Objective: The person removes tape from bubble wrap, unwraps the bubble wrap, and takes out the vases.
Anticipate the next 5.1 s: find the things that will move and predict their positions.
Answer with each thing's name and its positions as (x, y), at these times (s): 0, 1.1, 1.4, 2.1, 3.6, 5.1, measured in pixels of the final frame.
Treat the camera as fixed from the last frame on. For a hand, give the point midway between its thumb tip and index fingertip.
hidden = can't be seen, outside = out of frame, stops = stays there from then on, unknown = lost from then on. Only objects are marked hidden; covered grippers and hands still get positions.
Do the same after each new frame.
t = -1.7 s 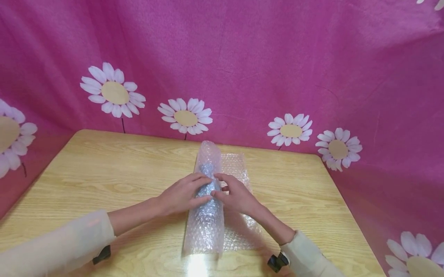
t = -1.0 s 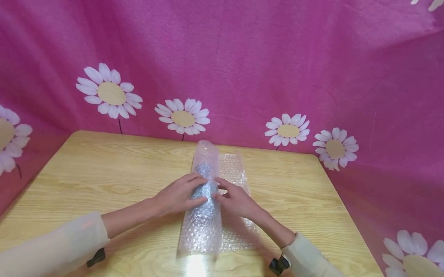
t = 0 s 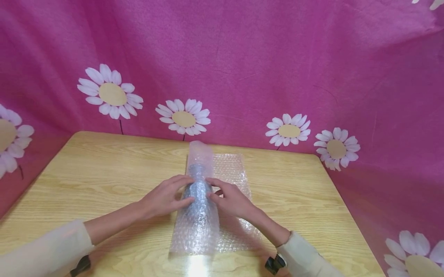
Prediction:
pale blue ceramic vase: (198, 192) (195, 193) (196, 193) (193, 193) (186, 196) (182, 195)
left hand: (200, 188) (202, 184) (206, 186) (200, 186) (187, 187) (179, 186)
right hand: (210, 184) (207, 186) (208, 186) (204, 185) (199, 188) (190, 187)

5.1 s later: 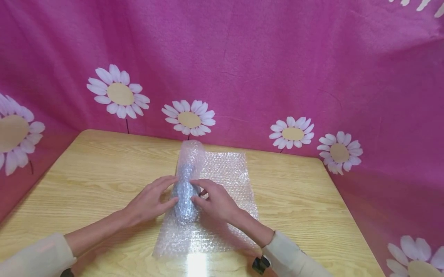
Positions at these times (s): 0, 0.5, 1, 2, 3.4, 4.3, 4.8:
left hand: (184, 186) (194, 186) (197, 189) unknown
right hand: (195, 187) (195, 186) (197, 188) (212, 198) unknown

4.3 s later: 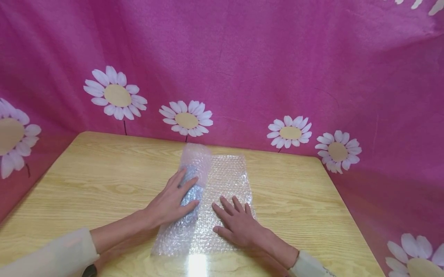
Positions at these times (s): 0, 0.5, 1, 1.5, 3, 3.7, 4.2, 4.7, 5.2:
bubble wrap sheet: (203, 202) (203, 201) (202, 201) (201, 201) (199, 199) (198, 199) (196, 199) stops
left hand: (202, 187) (198, 187) (198, 185) (195, 180) (169, 170) (165, 169) (157, 169) (151, 168) (149, 168)

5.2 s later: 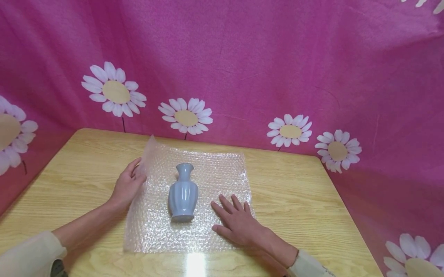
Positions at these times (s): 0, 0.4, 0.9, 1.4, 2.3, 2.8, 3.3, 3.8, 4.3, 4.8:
left hand: (148, 165) (148, 167) (150, 169) (151, 174) (166, 178) (170, 178) (176, 177) (180, 177) (184, 179) (187, 181)

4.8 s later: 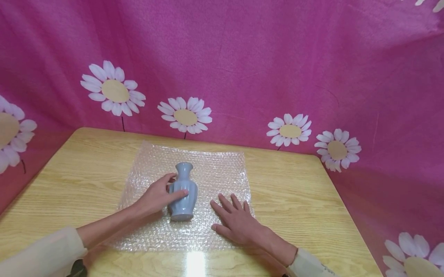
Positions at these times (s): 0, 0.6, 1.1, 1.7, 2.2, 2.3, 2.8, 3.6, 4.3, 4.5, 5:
pale blue ceramic vase: (183, 193) (183, 193) (183, 193) (183, 193) (184, 194) (184, 195) (185, 198) (185, 201) (181, 199) (180, 197) (174, 190)
left hand: (187, 180) (191, 182) (192, 183) (192, 185) (191, 186) (192, 187) (194, 191) (194, 194) (189, 194) (187, 193) (182, 186)

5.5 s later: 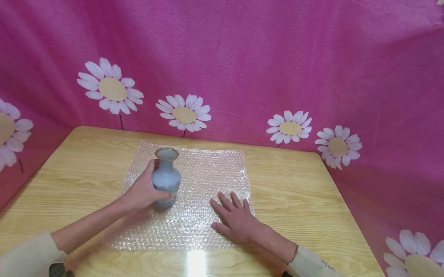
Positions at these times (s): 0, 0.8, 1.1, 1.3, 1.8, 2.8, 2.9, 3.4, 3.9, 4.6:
pale blue ceramic vase: (166, 178) (148, 160) (142, 154) (138, 151) (129, 146) (116, 140) (114, 139) (102, 138) (99, 138) (95, 138)
left hand: (174, 175) (155, 157) (148, 151) (145, 148) (136, 145) (125, 139) (123, 138) (112, 135) (107, 135) (104, 135)

